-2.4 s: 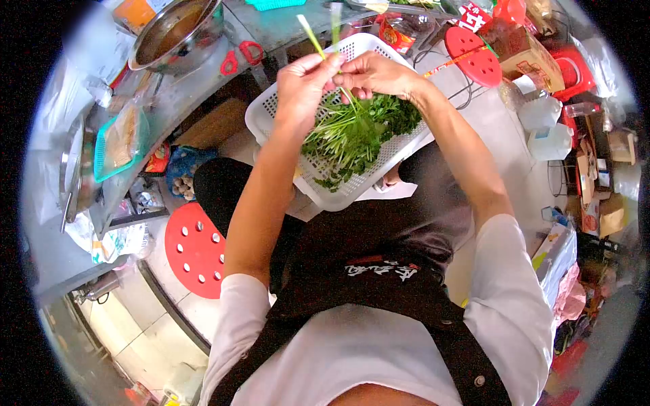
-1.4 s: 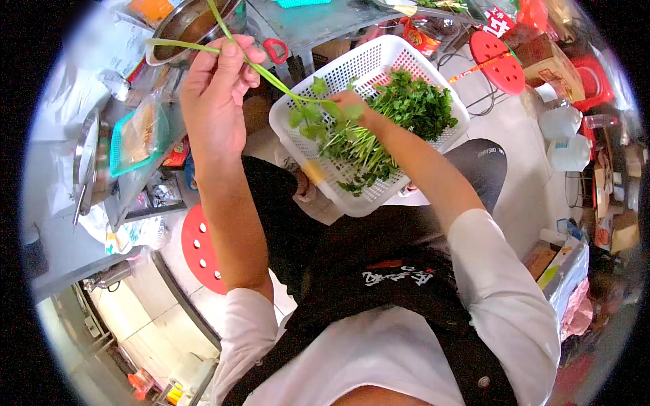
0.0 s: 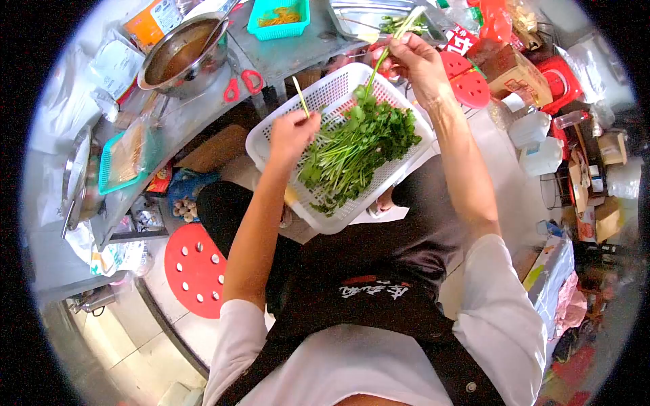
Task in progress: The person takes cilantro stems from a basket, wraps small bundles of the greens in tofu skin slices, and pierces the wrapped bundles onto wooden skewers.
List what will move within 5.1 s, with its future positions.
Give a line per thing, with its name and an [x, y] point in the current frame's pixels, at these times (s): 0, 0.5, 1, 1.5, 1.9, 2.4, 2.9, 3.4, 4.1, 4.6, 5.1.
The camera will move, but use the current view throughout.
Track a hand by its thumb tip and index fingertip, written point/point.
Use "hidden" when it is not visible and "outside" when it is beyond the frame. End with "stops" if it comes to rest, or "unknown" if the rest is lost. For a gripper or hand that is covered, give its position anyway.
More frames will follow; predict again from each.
small bunch of cilantro stems: [378, 69] [354, 106] [346, 109] [339, 115] [331, 99] [348, 68] [369, 70] [359, 89] [349, 117] [333, 109] [322, 105]
left hand: [321, 119]/[319, 120] [342, 110]/[352, 110] [334, 102]/[339, 102] [327, 106]/[335, 101] [339, 108]/[343, 100] [344, 99]/[348, 95] [361, 104]/[361, 98] [351, 114]/[356, 121] [341, 114]/[348, 115] [333, 114]/[334, 109] [328, 100]/[329, 102]
right hand: [389, 43]/[384, 44] [368, 111]/[364, 108] [377, 96]/[370, 88] [363, 122]/[356, 116] [360, 118]/[358, 113] [361, 115]/[360, 115] [369, 116]/[373, 111] [392, 79]/[381, 68] [356, 87]/[357, 85] [352, 107]/[346, 105] [363, 163]/[345, 159]

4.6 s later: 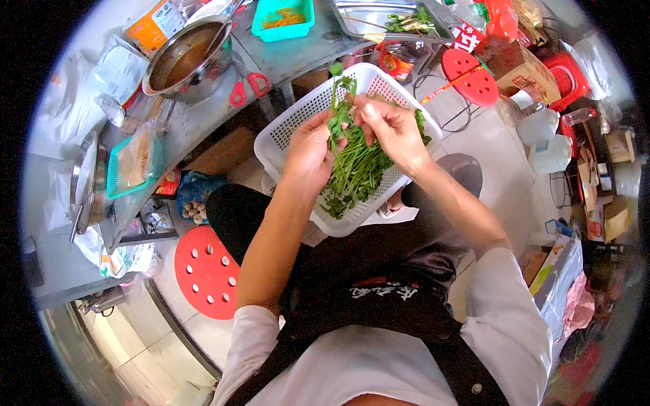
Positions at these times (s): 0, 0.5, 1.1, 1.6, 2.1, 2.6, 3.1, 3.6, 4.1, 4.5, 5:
small bunch of cilantro stems: [340, 114] [329, 109] [333, 99] [345, 91] [329, 101] [294, 111] [257, 121] [260, 139] [304, 139] [323, 134] [276, 135]
pale tofu skin slice: hidden hidden hidden hidden [295, 199] [295, 199] [297, 196] [299, 189] [330, 145] [337, 141] [299, 149]
pale tofu skin slice: hidden hidden hidden hidden hidden hidden hidden hidden [337, 153] [353, 155] [366, 157]
left hand: [341, 118]/[341, 113] [334, 105]/[336, 106] [324, 100]/[327, 92] [336, 108]/[337, 90] [325, 114]/[335, 110] [290, 123]/[297, 117] [256, 131]/[265, 127] [260, 150]/[266, 146] [305, 150]/[312, 148] [321, 145]/[326, 143] [278, 144]/[288, 142]
right hand: [360, 111]/[354, 109] [371, 168]/[353, 165] [347, 103]/[341, 106] [343, 97]/[345, 110] [332, 110]/[323, 106] [310, 124]/[304, 122] [301, 193]/[301, 192] [309, 176]/[307, 176] [332, 152]/[324, 133] [338, 149]/[331, 126] [366, 147]/[370, 133]

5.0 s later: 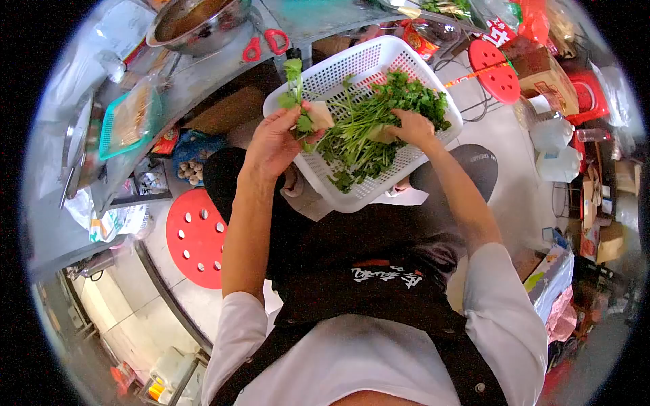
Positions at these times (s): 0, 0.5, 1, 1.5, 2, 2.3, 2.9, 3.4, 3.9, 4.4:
small bunch of cilantro stems: [296, 96] [321, 107] [337, 101] [337, 103] [344, 103] [341, 102] [338, 99] [337, 86] [339, 81] [352, 81]
pale tofu skin slice: [320, 116] [350, 119] [366, 114] [365, 120] [360, 118] [364, 120] [357, 114] [341, 133] [338, 106] [351, 105]
left hand: [297, 107]/[308, 106] [321, 110]/[331, 110] [338, 110]/[348, 111] [340, 111]/[347, 107] [346, 114]/[353, 111] [342, 114]/[348, 111] [338, 113]/[344, 110] [341, 110]/[345, 106] [344, 107]/[339, 100] [345, 108]/[344, 97]
right hand: [386, 123]/[391, 109] [357, 119]/[352, 108] [363, 101]/[361, 104] [361, 103]/[360, 110] [366, 114]/[369, 108] [364, 118]/[366, 115] [364, 112]/[370, 105] [349, 126]/[341, 113] [348, 105]/[355, 95] [361, 96]/[363, 89]

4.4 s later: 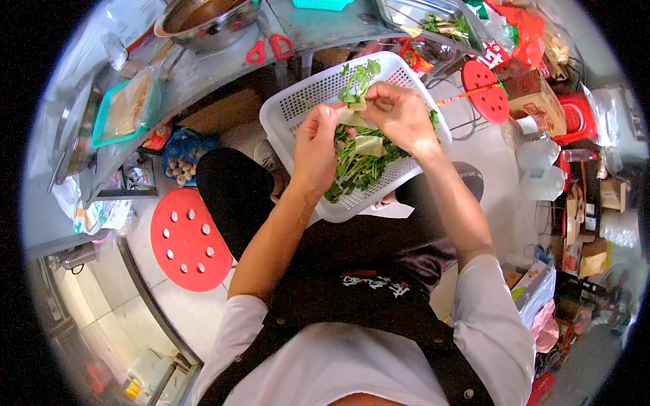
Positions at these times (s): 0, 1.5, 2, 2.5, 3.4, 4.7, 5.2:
small bunch of cilantro stems: [354, 93] [352, 109] [350, 117] [352, 116] [366, 92] [375, 96] [375, 106]
pale tofu skin slice: [352, 116] [356, 120] [357, 124] [354, 125] [362, 109] [369, 109] [370, 119]
left hand: [346, 118]/[346, 108] [352, 124]/[349, 123] [357, 124]/[345, 90] [347, 129]/[345, 120] [349, 108]/[350, 111] [358, 112]/[359, 115] [362, 116]/[368, 116]
right hand: [361, 109]/[364, 102] [380, 101]/[377, 88] [368, 129]/[364, 116] [367, 131]/[369, 115] [364, 105]/[361, 100] [372, 108]/[375, 112] [377, 114]/[374, 106]

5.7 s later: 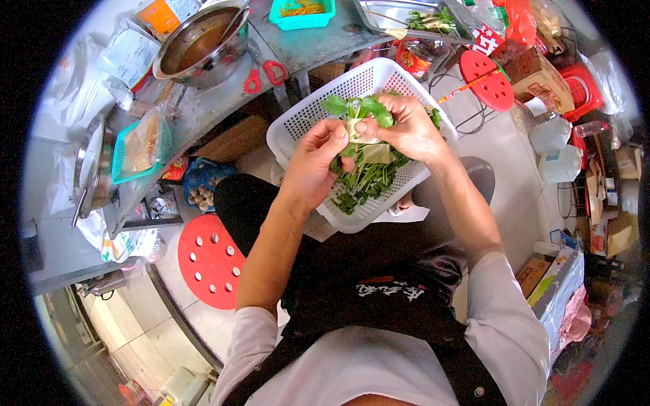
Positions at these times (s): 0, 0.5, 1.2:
right hand: [359, 128]/[355, 115] [364, 122]/[364, 120] [361, 125]/[364, 125]

